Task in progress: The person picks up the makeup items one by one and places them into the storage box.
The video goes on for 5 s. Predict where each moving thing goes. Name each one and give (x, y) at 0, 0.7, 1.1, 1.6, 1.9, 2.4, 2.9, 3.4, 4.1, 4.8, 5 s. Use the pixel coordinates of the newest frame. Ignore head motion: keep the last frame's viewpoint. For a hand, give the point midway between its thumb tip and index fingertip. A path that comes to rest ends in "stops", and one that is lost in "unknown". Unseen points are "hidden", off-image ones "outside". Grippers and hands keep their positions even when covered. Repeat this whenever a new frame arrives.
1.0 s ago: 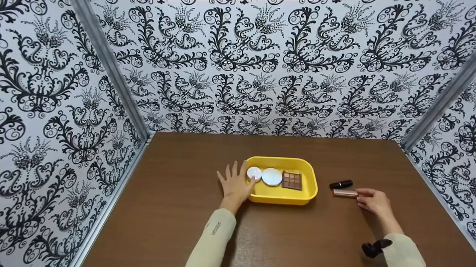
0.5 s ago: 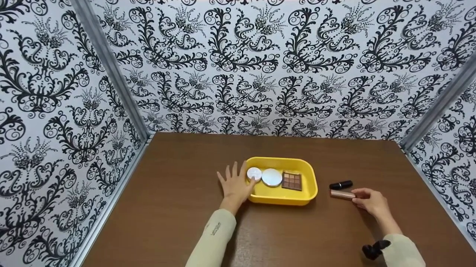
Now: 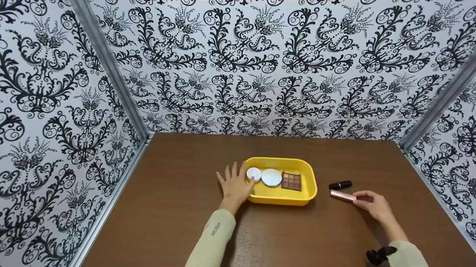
rose gold lipstick tube: (343, 196) (343, 198) (342, 195) (339, 189) (332, 186) (313, 185) (287, 187) (271, 191) (268, 192) stops
right hand: (355, 201) (354, 202) (356, 199) (354, 194) (346, 191) (325, 187) (298, 188) (281, 191) (278, 195) (282, 186) (290, 179)

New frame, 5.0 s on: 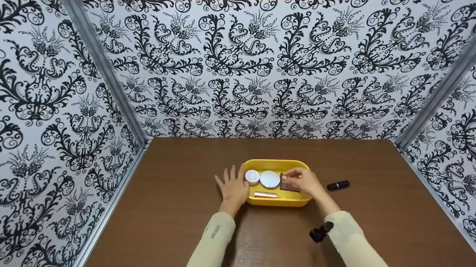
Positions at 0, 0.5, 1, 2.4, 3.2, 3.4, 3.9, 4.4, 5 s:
black lipstick tube: (338, 185) (338, 185) (338, 185) (338, 185) (333, 189) (330, 189) (327, 176) (307, 177) (290, 189)
right hand: (288, 180) (313, 169) (333, 173) (345, 186) (338, 191) (338, 191) (339, 178) (317, 178) (297, 188)

